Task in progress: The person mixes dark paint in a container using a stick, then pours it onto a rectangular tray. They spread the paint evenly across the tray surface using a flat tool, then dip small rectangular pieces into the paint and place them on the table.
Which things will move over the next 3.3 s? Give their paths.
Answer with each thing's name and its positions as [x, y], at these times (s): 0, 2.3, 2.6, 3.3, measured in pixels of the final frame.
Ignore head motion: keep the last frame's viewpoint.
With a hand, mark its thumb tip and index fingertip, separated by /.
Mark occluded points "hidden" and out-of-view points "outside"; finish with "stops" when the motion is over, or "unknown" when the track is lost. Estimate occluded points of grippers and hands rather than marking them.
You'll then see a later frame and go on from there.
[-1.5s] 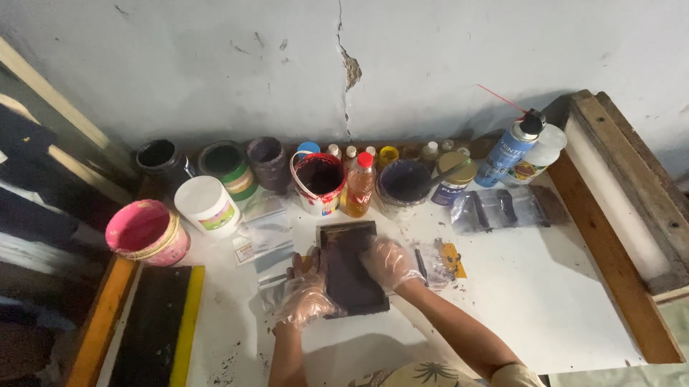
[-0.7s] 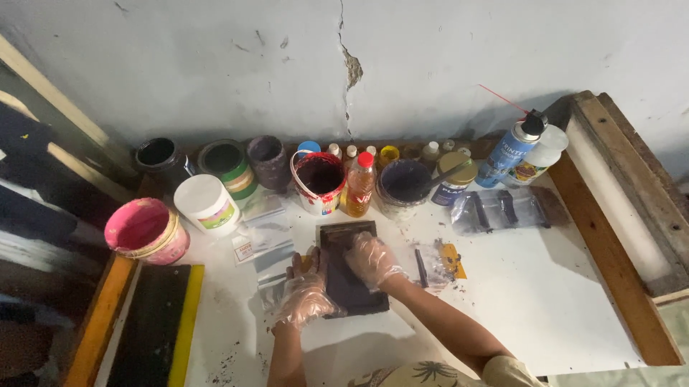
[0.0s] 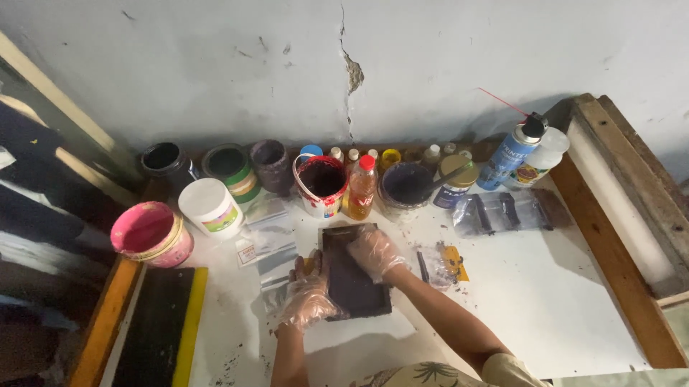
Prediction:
left hand: [335, 293]/[325, 255] [349, 316]/[326, 256] [333, 288]/[328, 254] [348, 318]/[328, 256]
right hand: [355, 246]/[359, 248] [382, 277]/[372, 275] [380, 273]/[371, 267] [382, 272]/[375, 265]

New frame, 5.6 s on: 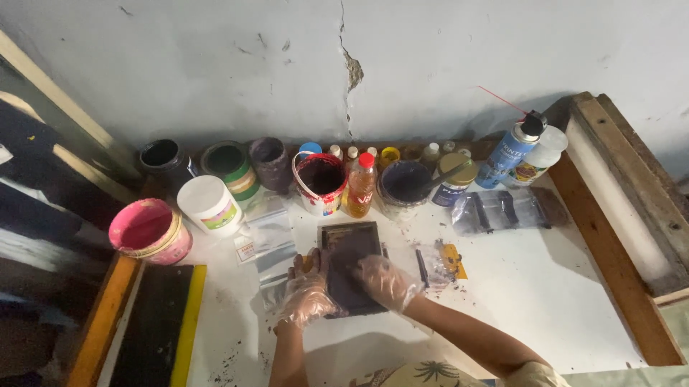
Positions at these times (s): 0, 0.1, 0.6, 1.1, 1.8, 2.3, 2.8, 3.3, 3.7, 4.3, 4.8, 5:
left hand: [343, 312]/[324, 253] [348, 314]/[326, 253] [346, 313]/[323, 252] [306, 283]/[316, 254] [349, 309]/[324, 250] [341, 281]/[327, 249] [338, 266]/[319, 262] [341, 263]/[315, 273] [333, 264]/[318, 270] [335, 264]/[310, 244] [331, 266]/[311, 251] [330, 268]/[314, 258]
right hand: [370, 263]/[373, 264] [375, 270]/[373, 270] [370, 252]/[364, 247] [380, 280]/[382, 282] [363, 323]/[363, 300] [427, 258]/[424, 256] [455, 255]/[454, 239] [453, 255]/[447, 241] [449, 253]/[443, 237] [439, 258]/[436, 257] [440, 256]/[444, 258] [437, 259]/[438, 260]

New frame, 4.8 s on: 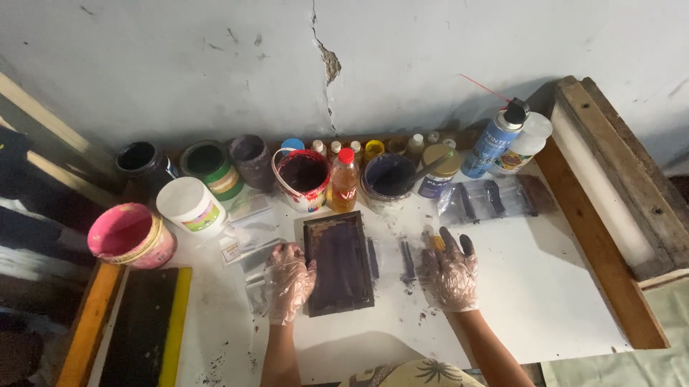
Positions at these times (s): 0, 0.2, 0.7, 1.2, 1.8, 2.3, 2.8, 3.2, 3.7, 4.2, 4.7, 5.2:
small dark rectangular screen frame tray: [338, 263] [338, 263] [335, 263] [306, 255] [306, 276] [236, 321] [165, 357] [160, 355] [164, 354] [163, 337] stops
left hand: [317, 266]/[296, 251] [316, 268]/[299, 258] [313, 265]/[298, 255] [281, 266]/[267, 264] [278, 281]/[265, 279] [202, 328]/[183, 326] [125, 369]/[101, 364] [117, 361]/[93, 351] [124, 358]/[83, 355] [104, 356]/[86, 360] [277, 287]/[272, 283] [323, 256]/[323, 251]
right hand: [423, 253]/[429, 254] [420, 256]/[421, 257] [419, 256]/[422, 256] [437, 251]/[443, 236] [381, 278]/[376, 270] [281, 340]/[271, 325] [205, 381]/[196, 369] outside outside outside [387, 275]/[375, 272] [454, 238]/[453, 234]

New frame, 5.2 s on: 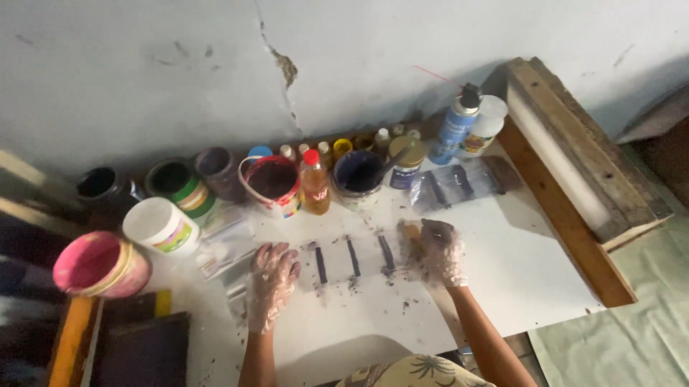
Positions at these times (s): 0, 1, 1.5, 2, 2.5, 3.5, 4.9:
left hand: [298, 260]/[296, 255] [296, 257]/[291, 248] [298, 255]/[295, 259] [300, 253]/[299, 254] [299, 259]/[294, 250] [301, 256]/[299, 244] [336, 241]/[333, 236]
right hand: [424, 226]/[424, 222] [399, 226]/[400, 220] [401, 227]/[399, 221] [401, 228]/[401, 220] [401, 231]/[401, 223] [402, 227]/[401, 223] [395, 242]/[398, 238]

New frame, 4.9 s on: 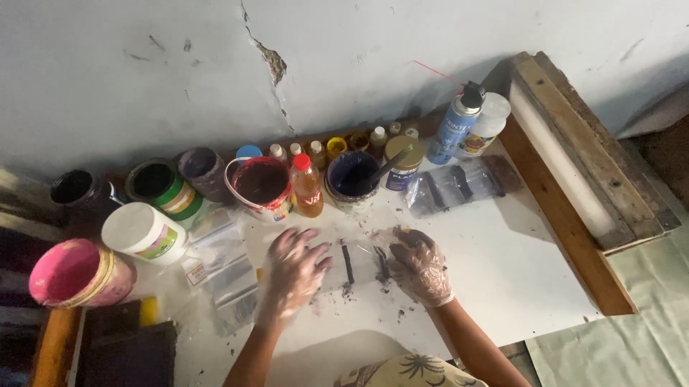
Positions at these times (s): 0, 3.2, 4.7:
clear plastic strip with dark paint stripes: [349, 263] [367, 283] [398, 289]
left hand: [329, 254]/[326, 249] [288, 241]/[291, 229] [332, 267]/[335, 265]
right hand: [391, 253]/[394, 249] [437, 298]/[429, 295] [477, 329]/[452, 289]

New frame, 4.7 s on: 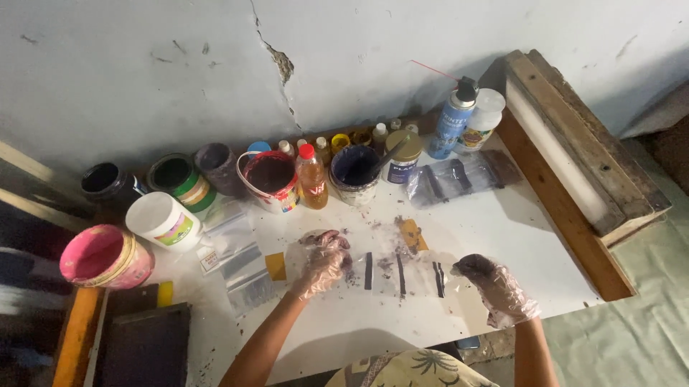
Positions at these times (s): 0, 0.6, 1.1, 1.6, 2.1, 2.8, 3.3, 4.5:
clear plastic strip with dark paint stripes: [401, 274] [420, 239] [461, 182] [454, 177] stops
left hand: [338, 257]/[341, 254] [372, 237]/[364, 234] [416, 191]/[412, 188] [414, 177]/[409, 168] [416, 174]/[412, 166] [310, 237]/[310, 234] [294, 242]/[294, 235] [303, 258]/[291, 254]
right hand: [475, 304]/[452, 270] [482, 236]/[484, 233] [520, 165]/[516, 170] [509, 154]/[515, 160] [518, 132]/[513, 144] [448, 191]/[448, 183] [413, 217]/[412, 210] [407, 224]/[416, 244]

